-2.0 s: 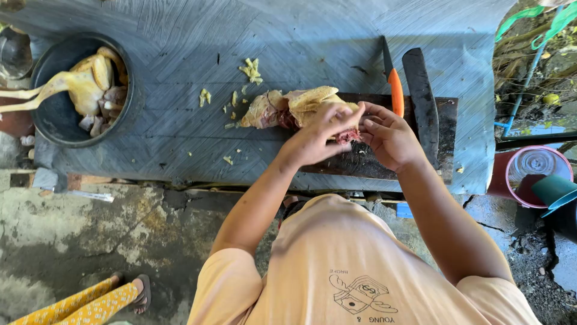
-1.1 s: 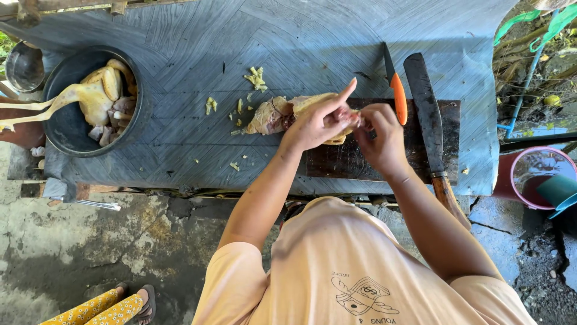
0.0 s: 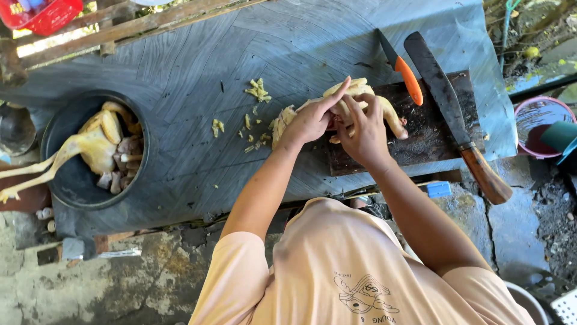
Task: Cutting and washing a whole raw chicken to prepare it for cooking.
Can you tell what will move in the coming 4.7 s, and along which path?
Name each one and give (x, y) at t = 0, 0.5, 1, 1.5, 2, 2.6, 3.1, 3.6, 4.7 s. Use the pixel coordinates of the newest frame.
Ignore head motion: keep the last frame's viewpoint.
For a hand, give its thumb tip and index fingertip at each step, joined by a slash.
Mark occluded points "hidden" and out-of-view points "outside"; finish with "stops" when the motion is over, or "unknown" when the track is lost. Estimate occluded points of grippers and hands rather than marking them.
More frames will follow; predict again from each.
raw chicken front half with neck and wings: (351, 106) (346, 104) (344, 104) (339, 101) (337, 98) (336, 102) (336, 101) (336, 99) (305, 80)
raw chicken rear piece: (285, 125) (285, 125) (285, 125) (285, 125) (285, 125) (285, 125) (285, 125) (285, 125) (272, 126)
left hand: (331, 116)/(351, 82) (328, 112)/(342, 79) (337, 113)/(344, 77) (332, 118)/(345, 82) (328, 122)/(341, 87) (325, 129)/(338, 107) (323, 131)/(331, 118) (325, 128)/(335, 103) (296, 99)/(320, 92)
right hand: (339, 124)/(345, 93) (343, 124)/(343, 92) (347, 121)/(342, 93) (340, 124)/(343, 99) (343, 126)/(343, 95) (342, 127)/(343, 99) (343, 127)/(344, 97) (344, 121)/(346, 94) (296, 100)/(289, 108)

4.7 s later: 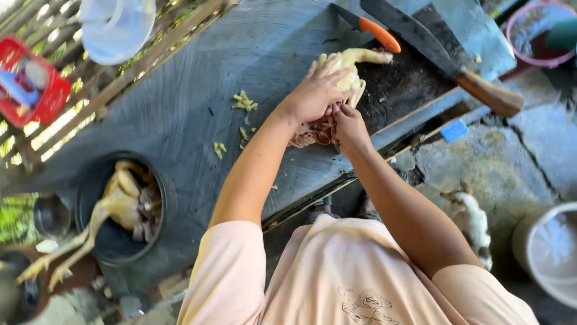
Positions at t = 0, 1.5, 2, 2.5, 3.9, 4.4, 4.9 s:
raw chicken front half with neck and wings: (343, 81) (364, 69) (352, 58) (352, 58) (360, 78) (299, 113) (317, 110)
raw chicken rear piece: (312, 133) (319, 119) (323, 120) (287, 96) (298, 86) stops
left hand: (335, 102)/(359, 91) (357, 80)/(381, 59) (316, 138)/(327, 87) (289, 110)/(282, 68) (341, 99)/(340, 53) (293, 140)/(269, 108) (297, 136)/(273, 92)
right hand: (336, 103)/(329, 112) (368, 134)/(367, 127) (330, 150)/(332, 140) (294, 112)/(294, 99) (371, 89)/(378, 67) (316, 129)/(315, 107) (336, 126)/(344, 108)

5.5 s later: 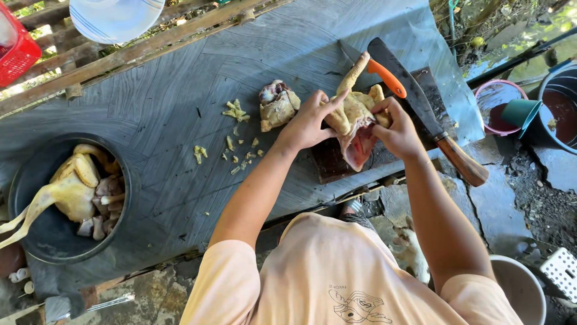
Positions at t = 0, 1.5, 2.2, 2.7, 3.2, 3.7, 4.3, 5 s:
raw chicken front half with neck and wings: (357, 119) (372, 105) (355, 109) (325, 118) (332, 122) (335, 111) (337, 111) (333, 109)
large black cleaver with wooden handle: (425, 110) (449, 94) (400, 114) (411, 111) (422, 94) (445, 94) stops
small orange-handled knife: (373, 67) (373, 67) (373, 67) (373, 67) (405, 51) (440, 44) stops
left hand: (340, 138)/(348, 90) (387, 110)/(421, 88) (372, 98)/(397, 89) (325, 102)/(342, 84) (322, 106)/(334, 76) (334, 89)/(366, 69) (391, 123)/(417, 87) (391, 123)/(415, 81)
right hand: (376, 128)/(376, 112) (449, 117)/(451, 97) (402, 140)/(401, 120) (410, 131)/(410, 108) (387, 114)/(388, 90) (376, 124)/(381, 110) (407, 124)/(412, 104) (397, 128)/(403, 119)

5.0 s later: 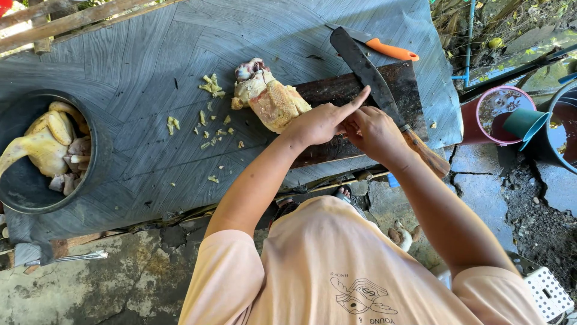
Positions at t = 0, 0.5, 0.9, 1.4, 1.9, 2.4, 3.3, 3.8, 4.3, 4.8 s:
raw chicken front half with neck and wings: (283, 109) (282, 107) (269, 102) (266, 105) (268, 108) (267, 103) (270, 98) (271, 98) (273, 95) (277, 96)
left hand: (345, 127)/(366, 84) (340, 128)/(368, 99) (327, 115)/(352, 94) (323, 114)/(341, 91) (320, 122)/(348, 104) (319, 121)/(353, 101) (331, 123)/(347, 97) (328, 127)/(353, 95) (329, 117)/(366, 99) (334, 119)/(373, 97)
right hand: (349, 133)/(355, 124) (355, 137)/(355, 130) (365, 133)/(367, 133) (336, 112)/(343, 111) (342, 128)/(342, 126) (353, 133)/(354, 137) (335, 120)/(339, 122) (335, 126)/(335, 122) (350, 133)/(345, 135) (362, 135)/(358, 141)

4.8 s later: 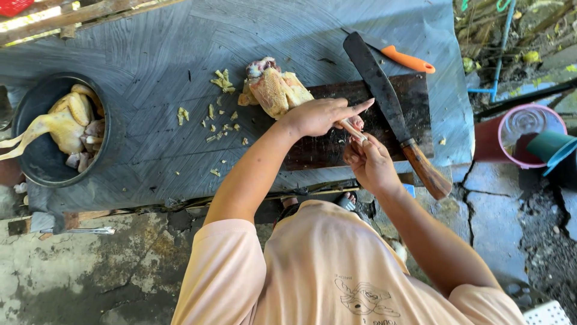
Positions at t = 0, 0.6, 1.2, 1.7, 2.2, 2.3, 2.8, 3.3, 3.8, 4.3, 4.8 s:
left hand: (336, 121)/(374, 100) (339, 123)/(376, 100) (346, 123)/(377, 93) (337, 125)/(373, 103) (345, 129)/(375, 103) (343, 130)/(374, 102) (338, 125)/(375, 109) (340, 119)/(376, 96) (347, 119)/(386, 92) (349, 116)/(377, 85) (344, 124)/(378, 84)
right hand: (363, 138)/(359, 144) (371, 147)/(372, 158) (366, 133)/(355, 129) (352, 131)/(353, 141) (348, 131)/(345, 127) (350, 134)/(350, 132) (352, 142)/(355, 147) (357, 125)/(346, 123) (372, 112)/(369, 121) (367, 110)/(359, 114) (349, 122)/(348, 121)

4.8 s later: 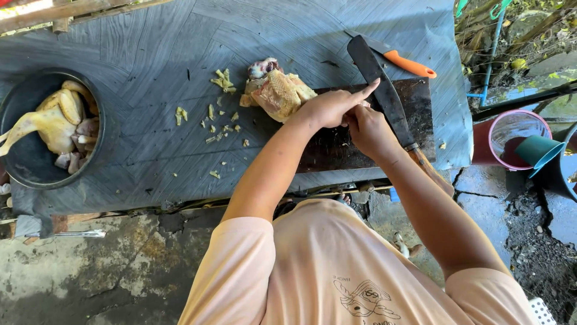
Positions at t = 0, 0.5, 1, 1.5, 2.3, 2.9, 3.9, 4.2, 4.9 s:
raw chicken front half with neck and wings: (284, 96) (282, 98) (282, 95) (278, 97) (281, 89) (284, 84) (280, 88) stops
left hand: (344, 119)/(379, 78) (345, 114)/(375, 83) (346, 125)/(380, 93) (335, 128)/(374, 94) (347, 67)/(358, 27) (344, 52)/(353, 13) (326, 119)/(344, 81) (313, 109)/(336, 65) (325, 101)/(348, 61)
right hand: (350, 117)/(349, 115) (351, 119)/(348, 118) (349, 130)/(350, 134) (356, 121)/(354, 124) (341, 150)/(341, 156) (350, 165)/(352, 173) (372, 93)/(361, 109) (388, 61)/(366, 74) (318, 114)/(313, 106)

